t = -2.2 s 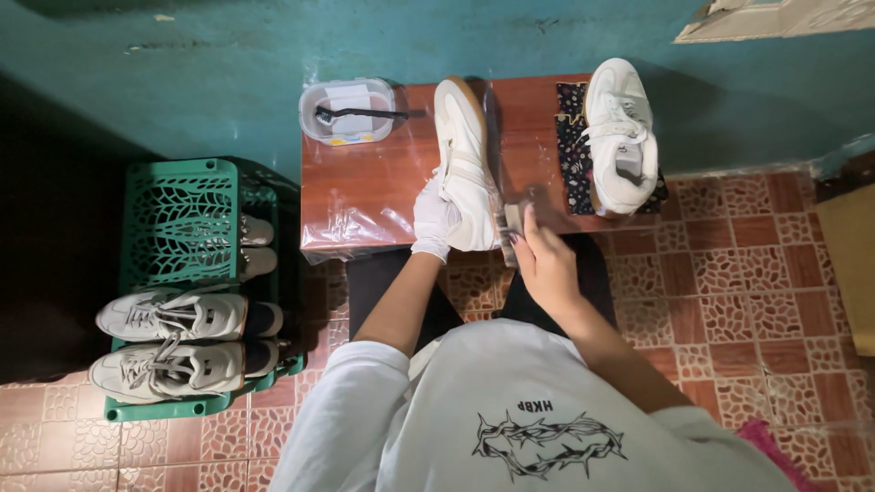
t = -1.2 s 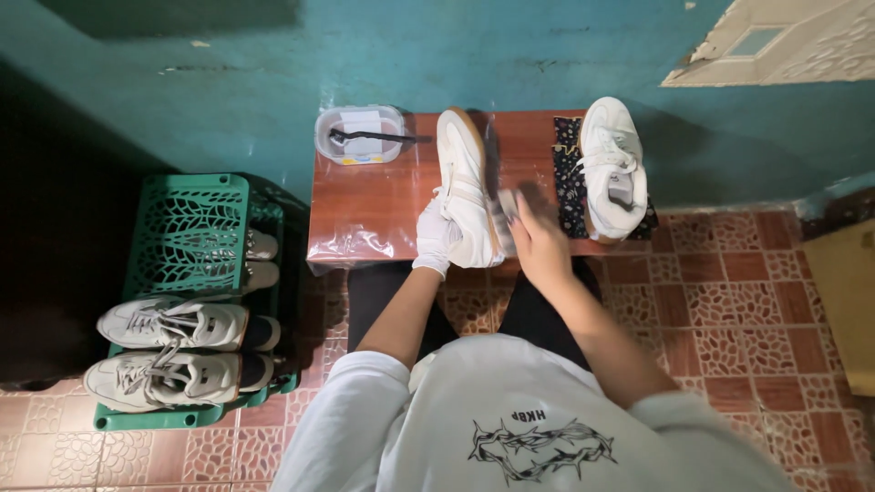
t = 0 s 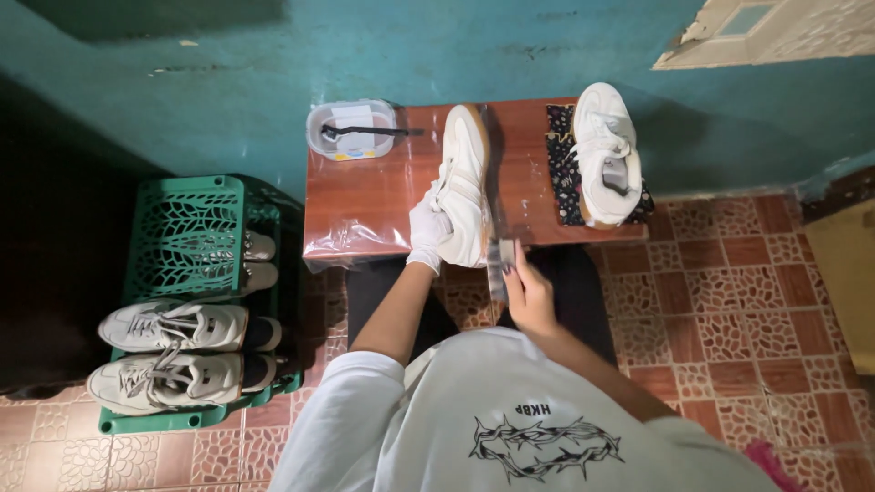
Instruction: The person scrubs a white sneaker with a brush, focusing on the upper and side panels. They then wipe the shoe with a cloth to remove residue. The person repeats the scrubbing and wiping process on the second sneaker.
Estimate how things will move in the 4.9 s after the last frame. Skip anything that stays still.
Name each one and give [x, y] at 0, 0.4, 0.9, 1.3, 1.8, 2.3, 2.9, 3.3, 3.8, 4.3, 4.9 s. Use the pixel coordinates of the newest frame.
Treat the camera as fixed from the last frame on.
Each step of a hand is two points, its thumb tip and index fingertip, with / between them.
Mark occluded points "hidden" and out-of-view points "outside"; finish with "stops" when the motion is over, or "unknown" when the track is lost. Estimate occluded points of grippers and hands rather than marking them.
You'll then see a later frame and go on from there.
white sneaker with gum sole: [463, 186] [464, 188] [466, 195] [471, 195] [472, 198] [468, 196] [474, 192] [475, 194] [474, 190] [470, 190] [488, 201]
wooden shoe brush: [500, 269] [501, 212] [492, 144] [492, 174] [491, 189] [466, 108] [505, 134] [492, 191] [516, 230] [496, 269] [531, 201]
left hand: [437, 184]/[445, 184] [451, 185]/[458, 185] [450, 190]/[458, 191] [454, 198]/[461, 201] [453, 201]/[459, 203] [453, 195]/[461, 198] [467, 203]/[463, 198] [458, 200]/[459, 198] [464, 200]/[459, 192] [460, 207]/[455, 198] [491, 221]/[459, 177]
right hand: [509, 271]/[515, 244] [507, 212]/[512, 187] [496, 144]/[503, 115] [499, 180]/[502, 152] [493, 194]/[494, 164] [470, 116]/[468, 86] [518, 142]/[520, 106] [495, 199]/[496, 167] [524, 235]/[519, 203] [508, 275]/[500, 244] [542, 202]/[547, 173]

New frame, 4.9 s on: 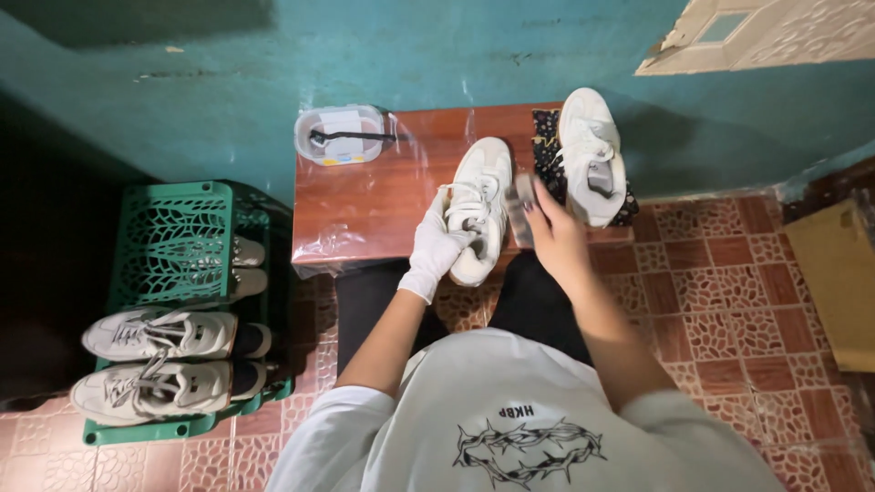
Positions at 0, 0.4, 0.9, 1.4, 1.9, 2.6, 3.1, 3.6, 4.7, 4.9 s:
white sneaker with gum sole: [479, 209] [481, 206] [481, 207] [481, 208] [479, 204] [475, 192] [475, 196] [476, 196] [484, 187] [488, 186]
wooden shoe brush: [521, 209] [513, 228] [521, 205] [518, 241] [504, 239] [480, 239] [417, 215] [429, 168] [443, 187] [453, 153]
left hand: [482, 229]/[451, 186] [472, 218]/[452, 193] [469, 216]/[454, 191] [472, 219]/[448, 193] [478, 217]/[442, 188] [472, 210]/[468, 209] [412, 186]/[395, 194] [441, 158]/[429, 155] [468, 182]/[456, 173] [475, 147]/[462, 140]
right hand: [532, 211]/[536, 182] [519, 232]/[521, 202] [529, 207]/[533, 181] [522, 236]/[514, 219] [507, 236]/[504, 213] [488, 230]/[476, 233] [481, 254]/[483, 230] [480, 254]/[493, 240] [482, 249]/[488, 237] [483, 247]/[487, 234]

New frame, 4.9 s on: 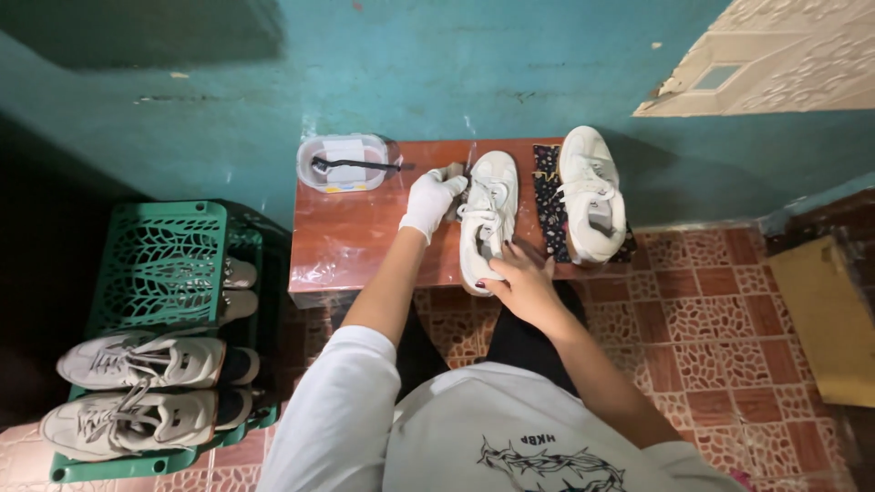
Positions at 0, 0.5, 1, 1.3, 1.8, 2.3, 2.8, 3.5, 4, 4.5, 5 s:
wooden shoe brush: [455, 187] [448, 217] [457, 197] [445, 279] [501, 302] [522, 342] [494, 244] [488, 233] [508, 212] [491, 243] [497, 222]
left hand: [477, 183]/[464, 175] [459, 212]/[460, 204] [479, 201]/[465, 182] [460, 270]/[452, 256] [506, 318]/[506, 277] [520, 338]/[529, 288] [498, 300]/[492, 256] [473, 293]/[477, 257] [492, 282]/[490, 274] [490, 282]/[486, 273] [478, 260]/[445, 240]
right hand: [483, 282]/[487, 267] [485, 284]/[487, 271] [484, 280]/[486, 265] [482, 278]/[483, 265] [519, 282]/[500, 272] [537, 338]/[505, 319] [510, 257]/[496, 229] [476, 223]/[486, 231] [525, 225]/[508, 205] [510, 251]/[485, 243] [513, 233]/[495, 214]

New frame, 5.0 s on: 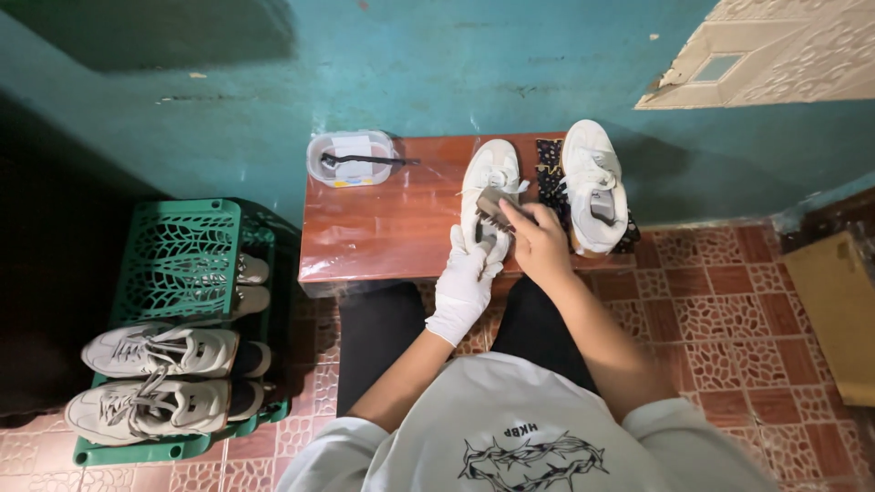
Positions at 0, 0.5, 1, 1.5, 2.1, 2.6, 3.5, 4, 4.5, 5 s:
wooden shoe brush: [503, 212] [499, 243] [485, 233] [490, 242] [504, 257] [500, 258] [509, 256] [504, 250] [502, 248] [497, 227]
left hand: [485, 249]/[453, 231] [511, 266]/[462, 212] [502, 263]/[468, 213] [504, 255]/[472, 218] [504, 252]/[477, 208] [493, 247]/[469, 214] [505, 246]/[478, 204] [500, 250]/[467, 208] stops
right hand: [519, 223]/[501, 204] [512, 241]/[493, 218] [488, 230]/[477, 216] [492, 240]/[480, 228] [507, 250]/[500, 237] [504, 247]/[494, 238] [514, 246]/[507, 236] [505, 242]/[497, 227] [505, 241]/[500, 227] [495, 218]/[495, 203]

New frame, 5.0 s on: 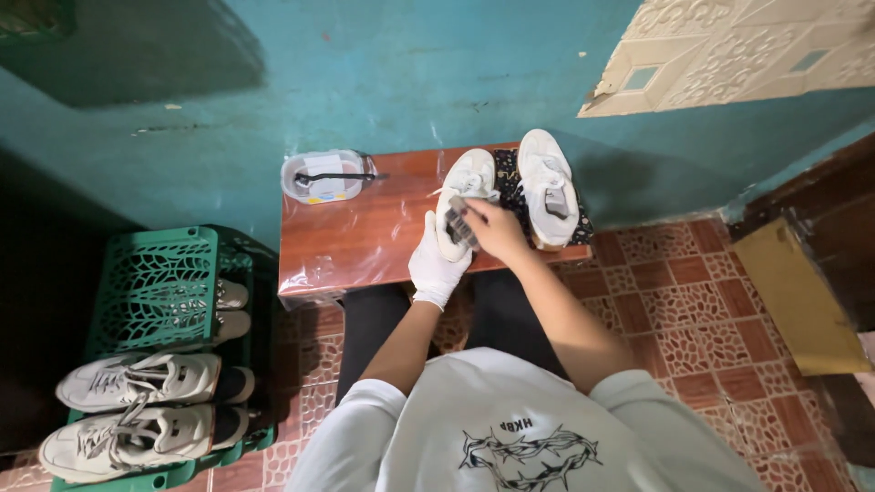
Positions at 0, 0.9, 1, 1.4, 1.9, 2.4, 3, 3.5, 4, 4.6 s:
wooden shoe brush: [462, 224] [466, 231] [469, 215] [459, 214] [458, 222] [470, 247] [560, 214] [579, 224] [586, 225] [601, 191]
right hand: [459, 216]/[459, 204] [468, 227]/[457, 216] [468, 216]/[459, 206] [459, 200]/[454, 190] [461, 220]/[454, 213] [472, 239]/[466, 224] [564, 215]/[569, 199] [586, 217]/[589, 201] [590, 218]/[599, 218] [608, 187]/[615, 177]

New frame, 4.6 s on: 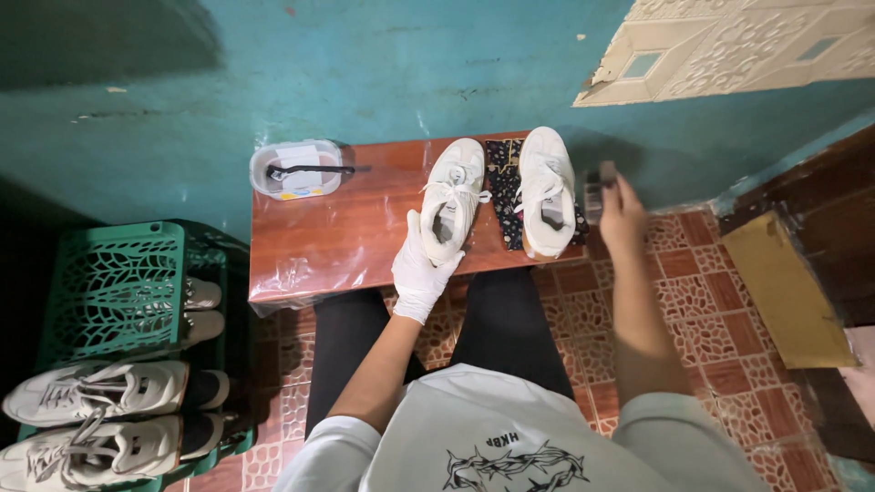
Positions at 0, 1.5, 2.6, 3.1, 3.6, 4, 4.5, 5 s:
white sneaker with gum sole: [451, 200] [454, 199] [452, 199] [404, 201] [395, 202] stops
white sneaker with gum sole: [547, 193] [547, 193] [543, 195] [520, 196] [451, 202] [446, 191] [450, 195] [462, 198]
wooden shoe brush: [599, 191] [575, 185] [570, 189] [568, 170] [477, 191] [522, 185] [455, 167] [475, 128]
left hand: [463, 256]/[410, 212] [466, 256]/[413, 212] [462, 266]/[446, 221] [422, 257]/[397, 236] [410, 267]/[388, 235] [472, 269]/[467, 219] [471, 246]/[466, 221] [482, 256]/[481, 238]
right hand: [607, 187]/[614, 176] [580, 188]/[585, 167] [553, 209]/[578, 195] [555, 192]/[574, 177] [469, 213]/[481, 193] [531, 172]/[532, 174] [460, 175]/[453, 154] [483, 133]/[479, 113]

